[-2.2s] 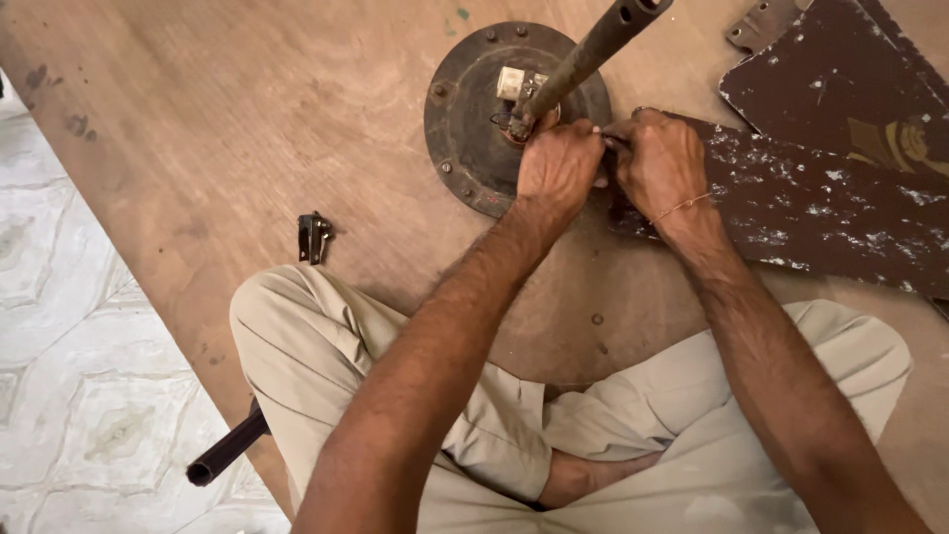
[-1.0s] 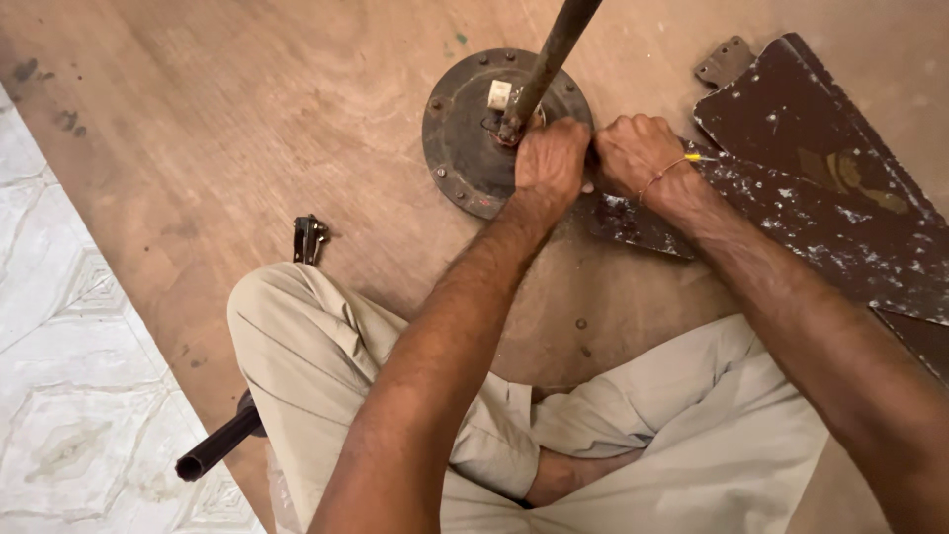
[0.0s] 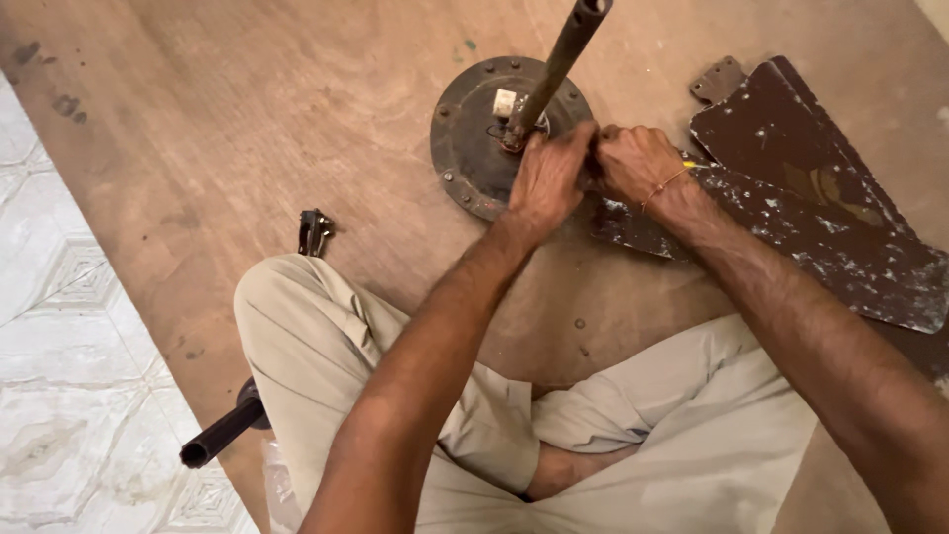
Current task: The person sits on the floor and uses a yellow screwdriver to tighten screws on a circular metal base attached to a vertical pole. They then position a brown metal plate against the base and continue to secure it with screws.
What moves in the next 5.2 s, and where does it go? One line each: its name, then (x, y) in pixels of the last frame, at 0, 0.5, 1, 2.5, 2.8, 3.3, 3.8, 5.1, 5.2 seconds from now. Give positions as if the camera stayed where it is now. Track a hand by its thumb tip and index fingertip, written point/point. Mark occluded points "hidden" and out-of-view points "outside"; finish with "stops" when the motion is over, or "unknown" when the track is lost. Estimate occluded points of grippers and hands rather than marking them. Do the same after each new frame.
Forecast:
yellow screwdriver: (688, 165) (694, 167) (701, 169) hidden hidden (690, 195) (696, 178) hidden hidden
brown fan blade with heavy white speckles: (786, 237) (785, 246) (792, 248) (765, 239) (777, 242) (773, 230) stops
left hand: (577, 175)/(588, 131) (560, 213)/(579, 191) (575, 184)/(577, 182) (560, 161)/(549, 147) (569, 187)/(532, 111) (589, 199)/(561, 109) (588, 199)/(559, 112) (587, 186)/(556, 112) (588, 185)/(556, 114)
right hand: (598, 175)/(613, 154) (592, 152)/(616, 145) (595, 157)/(620, 164) (605, 176)/(606, 159) (620, 183)/(602, 160) (600, 182)/(600, 166) (601, 176)/(620, 177) (594, 171)/(596, 161) (591, 167)/(602, 165)

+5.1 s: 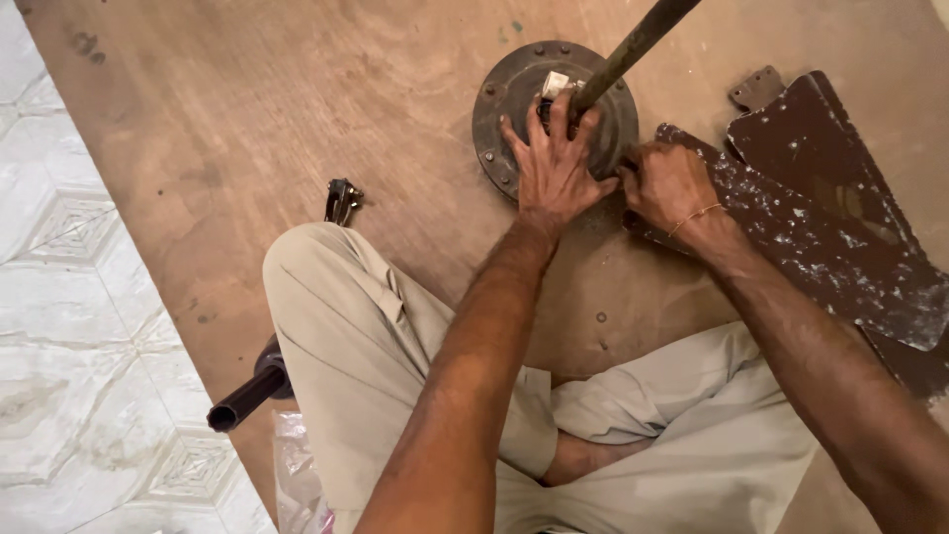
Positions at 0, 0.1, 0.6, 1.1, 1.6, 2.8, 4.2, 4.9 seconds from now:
yellow screwdriver: hidden hidden (733, 140) (695, 165) (708, 162) (664, 127) (656, 137) (661, 146)
right hand: (625, 170)/(628, 161) (621, 166)/(630, 165) (741, 137)/(759, 79) (686, 160)/(679, 150) (704, 152)/(692, 155) (642, 133)/(699, 98) (667, 124)/(675, 98) (667, 124)/(684, 121)

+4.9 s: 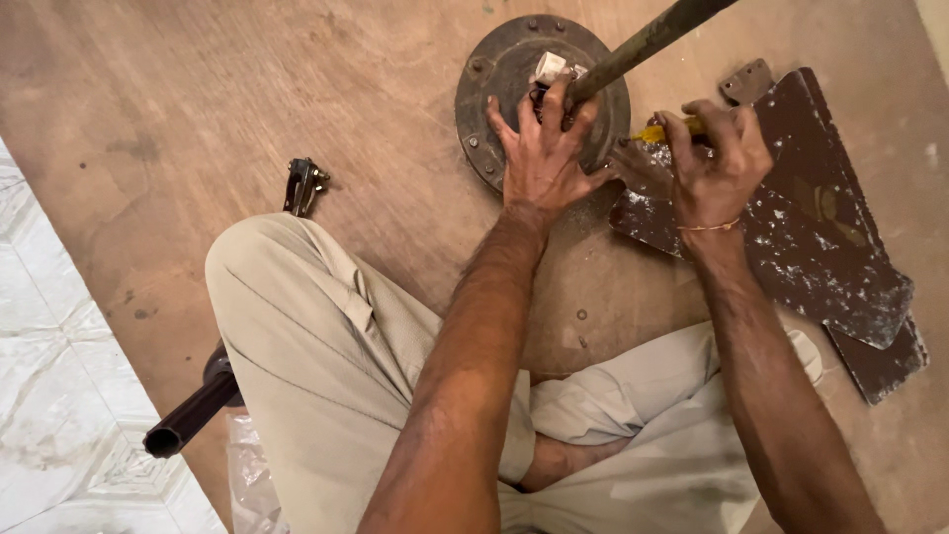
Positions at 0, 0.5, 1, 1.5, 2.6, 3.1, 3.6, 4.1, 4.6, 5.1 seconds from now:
right hand: (673, 108)/(691, 105) (686, 111)/(682, 86) (676, 108)/(712, 120) (671, 128)/(683, 114) (670, 126)/(709, 133) (680, 128)/(693, 116) (681, 123)/(711, 97) (671, 122)/(710, 132) (677, 128)/(689, 116) (689, 144)/(696, 117)

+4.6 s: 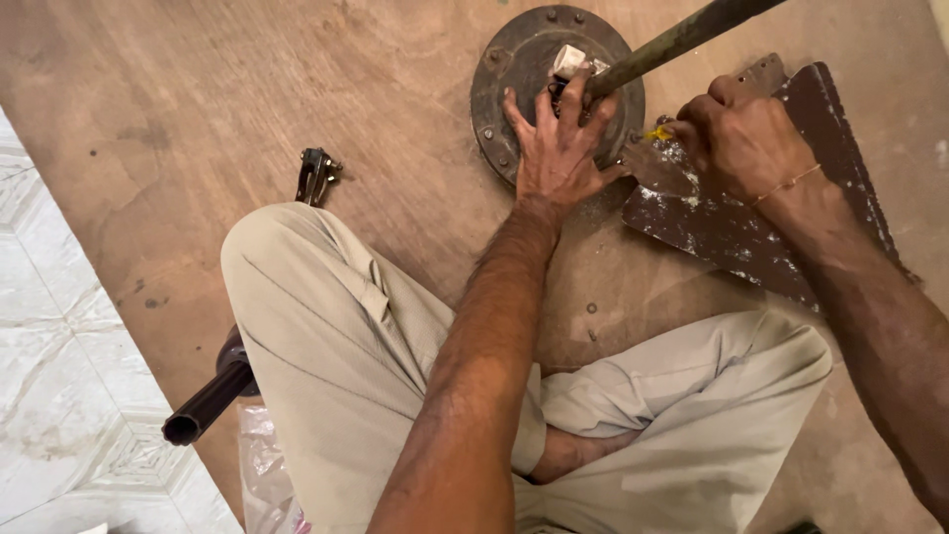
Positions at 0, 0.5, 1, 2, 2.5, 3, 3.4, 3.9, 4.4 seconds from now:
yellow screwdriver: (660, 135) (668, 133) (667, 133) (652, 129) (680, 116) (686, 114) (700, 140) (675, 154) (665, 155)
right hand: (679, 126)/(691, 115) (691, 141)/(697, 116) (683, 119)/(712, 124) (665, 103)/(691, 126) (663, 122)/(670, 112) (670, 113)/(701, 87) (710, 132)/(727, 121) (678, 147)/(697, 134) (660, 149)/(688, 122)

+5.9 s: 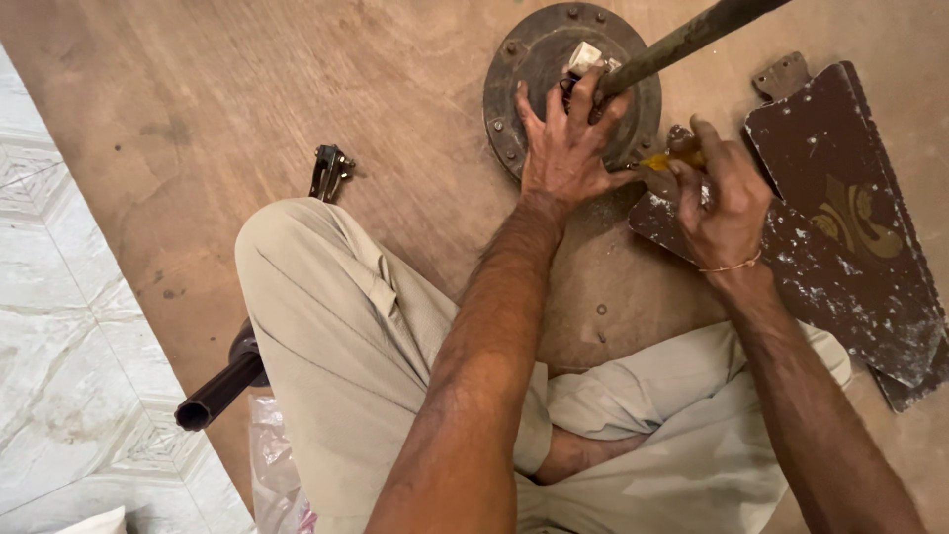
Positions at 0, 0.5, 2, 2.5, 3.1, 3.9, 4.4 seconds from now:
yellow screwdriver: (666, 160) (678, 158) (687, 165) (683, 169) (680, 164) stops
round metal fan motor with pole: (571, 95) (575, 93) (584, 110) stops
right hand: (677, 155)/(695, 111) (699, 146)/(711, 113) (703, 167)/(721, 125) (692, 164)/(715, 132) (697, 170)/(717, 124) (690, 168)/(703, 129) (686, 159)/(712, 128)

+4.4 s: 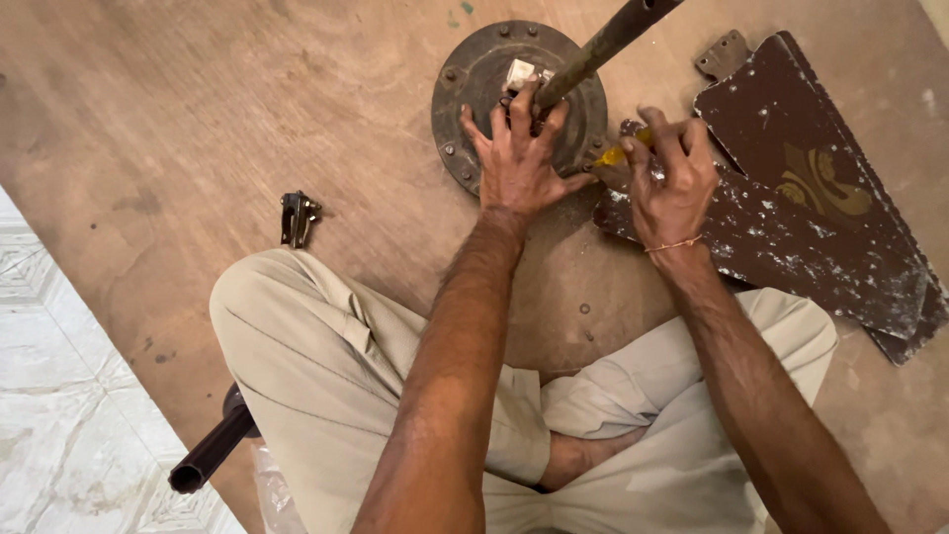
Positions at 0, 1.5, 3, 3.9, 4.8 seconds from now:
yellow screwdriver: (618, 151) (604, 156) (612, 148) (618, 149) (636, 164)
round metal fan motor with pole: (519, 110) (517, 107) (518, 102) (521, 106) (558, 137)
left hand: (591, 181)/(567, 95) (591, 181)/(565, 95) (589, 174)/(568, 89) (588, 170)/(568, 84) (640, 21)/(645, 5)
right hand: (628, 143)/(646, 110) (614, 139)/(627, 116) (625, 138)/(631, 119) (626, 140)/(638, 125) (655, 161)/(658, 141)

